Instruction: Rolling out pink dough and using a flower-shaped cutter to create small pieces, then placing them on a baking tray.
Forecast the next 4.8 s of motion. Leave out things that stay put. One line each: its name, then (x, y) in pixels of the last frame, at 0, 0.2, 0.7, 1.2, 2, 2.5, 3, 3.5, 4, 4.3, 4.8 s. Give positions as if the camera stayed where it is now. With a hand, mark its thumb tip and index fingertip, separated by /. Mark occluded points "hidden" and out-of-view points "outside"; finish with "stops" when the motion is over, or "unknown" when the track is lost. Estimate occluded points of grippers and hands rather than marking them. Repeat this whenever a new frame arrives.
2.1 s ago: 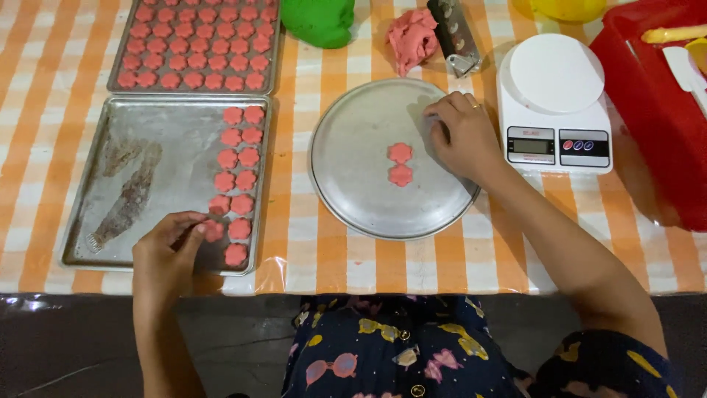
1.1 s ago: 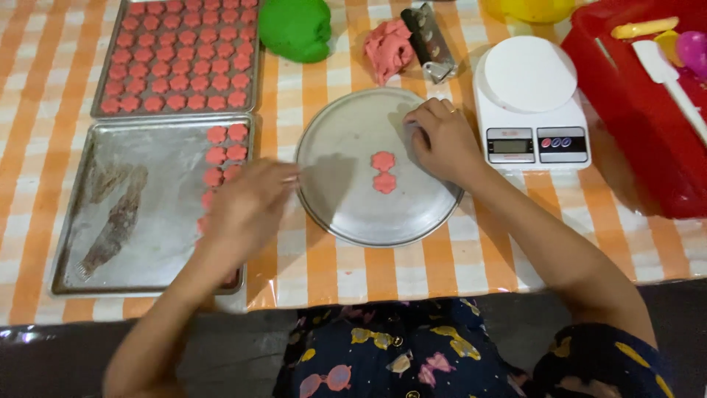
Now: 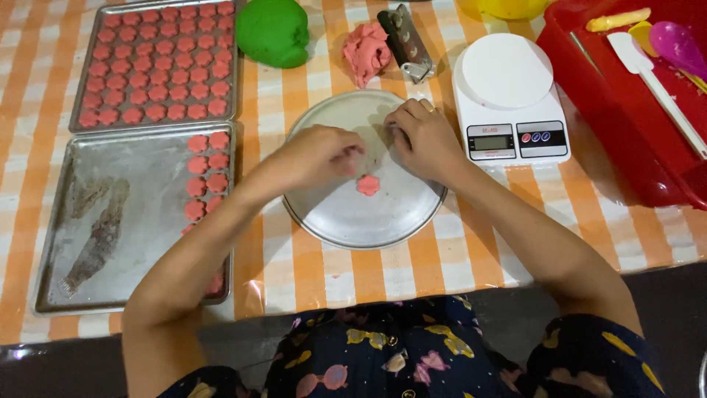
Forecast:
pink flower-shaped dough piece: (353, 158) (283, 196) (187, 276) (193, 278) stops
left hand: (351, 164)/(361, 155) (280, 202)/(298, 192) (178, 275)/(178, 265) (181, 279)/(188, 269) (195, 271)/(170, 250) (363, 189)/(373, 184) (374, 185)/(379, 174) (361, 188)/(368, 185) (368, 182)/(370, 186) stops

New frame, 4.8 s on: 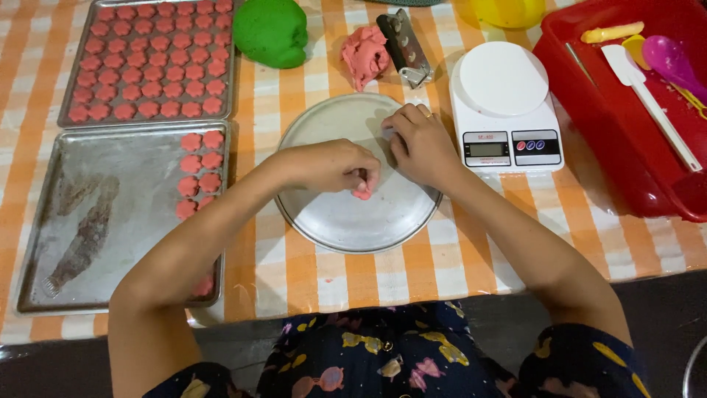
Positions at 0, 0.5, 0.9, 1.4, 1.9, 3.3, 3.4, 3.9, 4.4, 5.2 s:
pink flower-shaped dough piece: (361, 191) (304, 151) (272, 126) (160, 143) (165, 139) stops
large lump of pink dough: (365, 55) (365, 55) (365, 55) (365, 55) (365, 55) (365, 55) (365, 55) (365, 55) (365, 55) (372, 39)
left hand: (366, 190)/(366, 194) (300, 146)/(308, 132) (265, 120)/(277, 110) (164, 146)/(159, 130) (168, 142)/(166, 129) (173, 147)/(171, 136) (174, 147)/(171, 135) (173, 148)/(177, 140) (305, 102)/(310, 75) (360, 34)/(360, 37)

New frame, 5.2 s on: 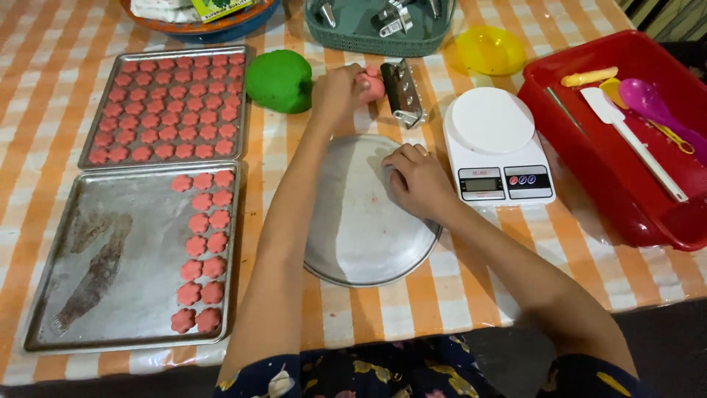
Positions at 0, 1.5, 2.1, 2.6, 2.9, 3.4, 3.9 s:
large lump of pink dough: (370, 85) (363, 81) (367, 79) (362, 76) (358, 76) stops
small ball of pink dough: hidden hidden hidden hidden (347, 99) (329, 75) (494, 80)
white spatula: (631, 139) (617, 21) (349, 93) (345, 86) (342, 92) (364, 116) (598, 55)
left hand: (359, 82)/(359, 84) (369, 106)/(347, 84) (351, 107)/(340, 84) (351, 104)/(344, 96) (343, 106)/(339, 96) (348, 84)/(324, 63) (494, 94)/(498, 53)
right hand: (394, 173)/(384, 162) (613, 93)/(618, 81) (388, 135)/(372, 99) (383, 122)/(366, 88) (382, 122)/(364, 92) (368, 111)/(363, 117) (597, 76)/(593, 76)

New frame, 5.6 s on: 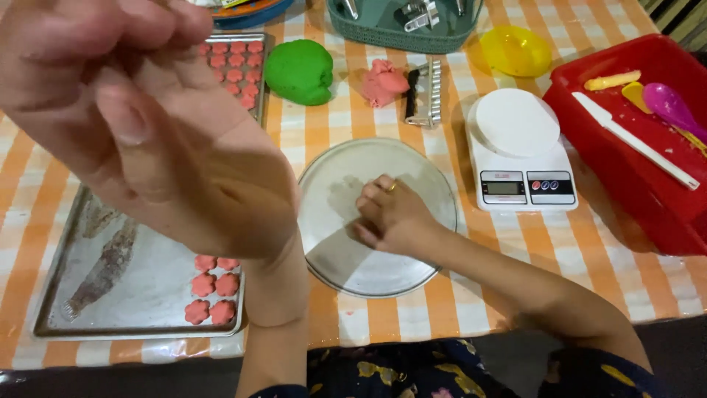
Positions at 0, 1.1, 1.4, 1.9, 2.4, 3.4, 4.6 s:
small ball of pink dough: hidden (463, 148) (450, 131) (428, 143) (490, 116) (461, 125) (442, 137)
left hand: (129, 95)/outside (510, 109)/(474, 99) (442, 45)/(424, 112) (398, 15)/(447, 7) (529, 110)/(490, 98) (531, 143)/(554, 69) (425, 81)/outside
right hand: (356, 221)/(370, 216) (533, 78)/(487, 75) (543, 106)/(461, 110) (492, 90)/(418, 102) (592, 61)/(519, 116) (551, 42)/(493, 81) (528, 41)/(442, 81)

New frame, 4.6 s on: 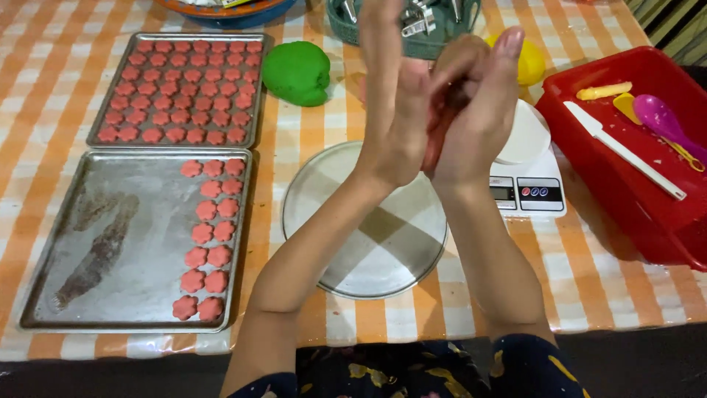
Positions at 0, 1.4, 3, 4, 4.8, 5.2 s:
small ball of pink dough: (437, 137) (413, 135) hidden hidden hidden (378, 208)
left hand: (421, 81)/outside (367, 54)/outside unknown
right hand: (519, 45)/(438, 83) (441, 61)/(415, 97) (393, 105)/(386, 78) (327, 169)/(332, 143) (311, 189)/(314, 154) (373, 205)/(362, 171)

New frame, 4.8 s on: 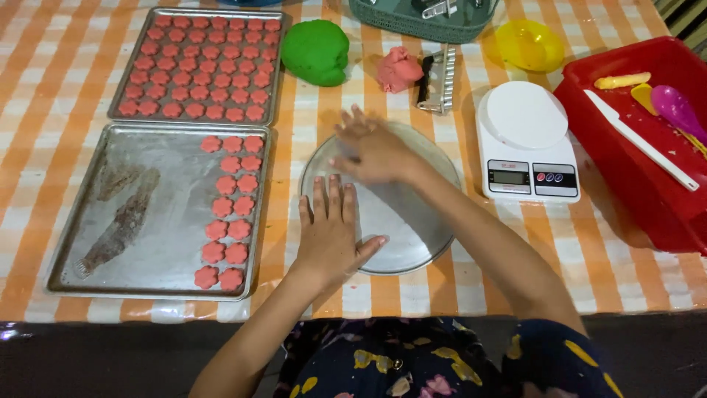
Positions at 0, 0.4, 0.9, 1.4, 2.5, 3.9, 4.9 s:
small ball of pink dough: hidden (397, 186) hidden hidden (383, 186) hidden (380, 169)
right hand: (331, 165)/(333, 131) (392, 182)/(382, 149) (354, 198)/(345, 157) (321, 160)/(324, 126) (381, 186)/(366, 161) (378, 213)/(365, 175) (344, 145)/(339, 128)

